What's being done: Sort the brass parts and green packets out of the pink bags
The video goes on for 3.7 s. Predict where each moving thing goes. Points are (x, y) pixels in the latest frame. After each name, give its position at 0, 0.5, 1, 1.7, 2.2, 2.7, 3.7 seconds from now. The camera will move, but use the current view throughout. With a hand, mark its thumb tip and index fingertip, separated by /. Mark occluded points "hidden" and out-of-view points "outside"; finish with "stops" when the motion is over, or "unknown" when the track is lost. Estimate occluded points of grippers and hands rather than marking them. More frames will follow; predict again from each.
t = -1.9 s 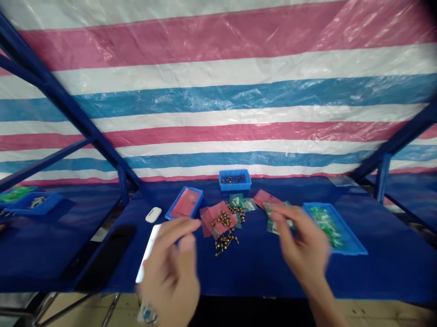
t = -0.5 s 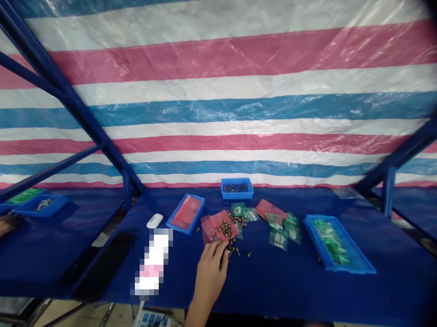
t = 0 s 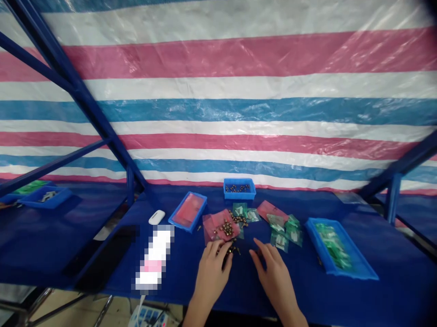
left hand: (229, 255)/(233, 244) (233, 259)/(234, 246) (233, 259)/(234, 246) (231, 258)/(234, 246) (231, 258)/(234, 254) stops
right hand: (254, 253)/(254, 239) (252, 252)/(252, 240) (247, 254)/(244, 250) (261, 199)/(271, 183) (242, 251)/(237, 242) (240, 258)/(242, 260) unknown

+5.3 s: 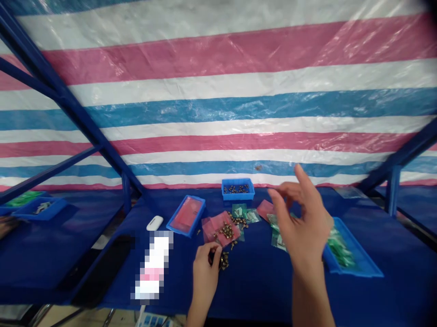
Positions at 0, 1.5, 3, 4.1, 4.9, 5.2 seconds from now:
left hand: (219, 249)/(219, 250) (221, 253)/(225, 249) (229, 257)/(228, 243) (227, 257)/(231, 248) stops
right hand: (283, 205)/(305, 183) (244, 231)/(236, 222) (247, 231)/(245, 225) (246, 237)/(242, 230) (234, 252)/(233, 250) (235, 224)/(233, 225)

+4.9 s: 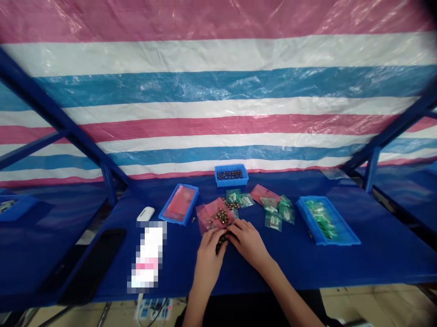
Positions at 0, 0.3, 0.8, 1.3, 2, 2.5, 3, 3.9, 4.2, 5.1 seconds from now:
small green packet: (233, 195) (233, 195) (233, 196) (263, 203) hidden hidden hidden hidden hidden hidden
small green packet: (273, 221) (273, 221) (273, 221) (273, 221) (273, 221) (275, 219) (259, 237) (258, 250) (345, 223) hidden
left hand: (223, 241)/(227, 231) (223, 242)/(226, 231) (223, 242)/(227, 231) (224, 241)/(227, 231) (226, 241)/(229, 231) (227, 242)/(230, 232) (232, 246)/(234, 236) (230, 250)/(229, 240) (225, 252)/(224, 241) (230, 248)/(235, 236)
right hand: (229, 235)/(228, 233) (230, 209)/(228, 210) (239, 195)/(242, 191) (273, 204)/(274, 204) (311, 227)/(310, 219) (278, 228)/(274, 223) (270, 244)/(264, 240) (266, 245)/(262, 244) (344, 228)/(343, 222) (290, 222)/(290, 215)

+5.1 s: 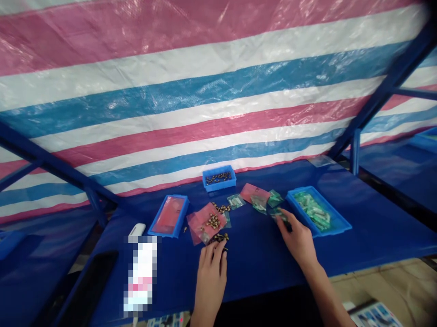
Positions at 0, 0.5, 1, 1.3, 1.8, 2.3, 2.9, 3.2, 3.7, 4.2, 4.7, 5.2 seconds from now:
small green packet: (277, 214) (234, 257) (227, 262) (228, 259) (314, 207) (314, 209) hidden hidden hidden hidden hidden hidden
small green packet: (259, 203) (259, 203) (259, 203) (259, 203) (259, 203) (259, 203) (253, 225) (241, 264) (240, 265) (239, 262) (239, 269) (240, 278)
left hand: (223, 254)/(227, 241) (233, 264)/(233, 257) (234, 264)/(234, 261) (231, 263)/(234, 272) (222, 255)/(215, 237) (217, 251)/(210, 236) (217, 255)/(215, 242) (235, 264)/(235, 272) (234, 261)/(232, 278) (232, 261)/(233, 273) (230, 257)/(230, 269) (234, 278)/(235, 261)
right hand: (279, 219)/(279, 211) (239, 253)/(236, 255) (238, 259)/(235, 261) (236, 265)/(237, 269) (321, 209)/(326, 201) (306, 204)/(308, 198) (259, 230)/(254, 225) (243, 262)/(242, 264) (245, 256)/(245, 259) (246, 250)/(243, 245) (244, 257)/(242, 254) (244, 270)/(242, 276)

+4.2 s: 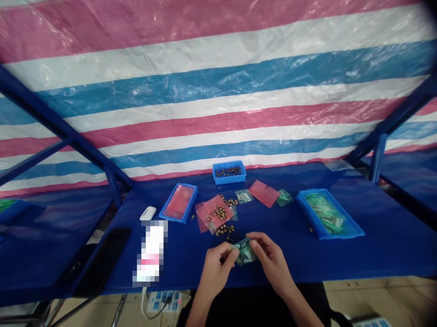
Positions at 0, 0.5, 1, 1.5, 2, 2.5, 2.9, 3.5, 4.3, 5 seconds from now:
small green packet: (244, 252) (245, 257) (246, 265) (241, 264) (268, 240) (333, 220) (325, 215) hidden hidden hidden
small green packet: (284, 198) (284, 198) (284, 198) (284, 198) (284, 198) (284, 198) (284, 198) (279, 207) (242, 255) (257, 247)
left hand: (238, 250)/(237, 262) (236, 246)/(235, 257) (240, 264)/(241, 250) (241, 261)/(241, 262) (236, 251)/(240, 254) (239, 249)/(242, 252) (239, 248)/(242, 251) (237, 246)/(242, 250) (238, 252)/(239, 256) (237, 251)/(237, 248)
right hand: (252, 242)/(249, 237) (250, 248)/(248, 245) (249, 259)/(247, 264) (244, 264)/(251, 272) (277, 244)/(276, 241) (323, 233)/(325, 222) (310, 214)/(311, 208) (282, 215)/(282, 215) (246, 255)/(241, 249) (258, 247)/(257, 243)

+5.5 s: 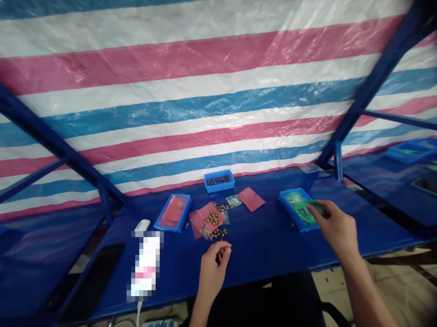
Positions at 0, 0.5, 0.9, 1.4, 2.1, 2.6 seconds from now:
small green packet: (315, 209) (301, 206) hidden hidden hidden hidden
small green packet: (234, 201) (234, 201) (231, 201) (234, 228) (235, 247) (289, 220)
left hand: (230, 249)/(231, 249) (230, 247)/(232, 248) (228, 246)/(231, 248) (227, 245)/(228, 238) stops
right hand: (310, 205)/(315, 204) (293, 205)/(294, 200) (236, 203)/(232, 199) (240, 227)/(235, 228) (238, 249)/(232, 233) (292, 221)/(294, 217)

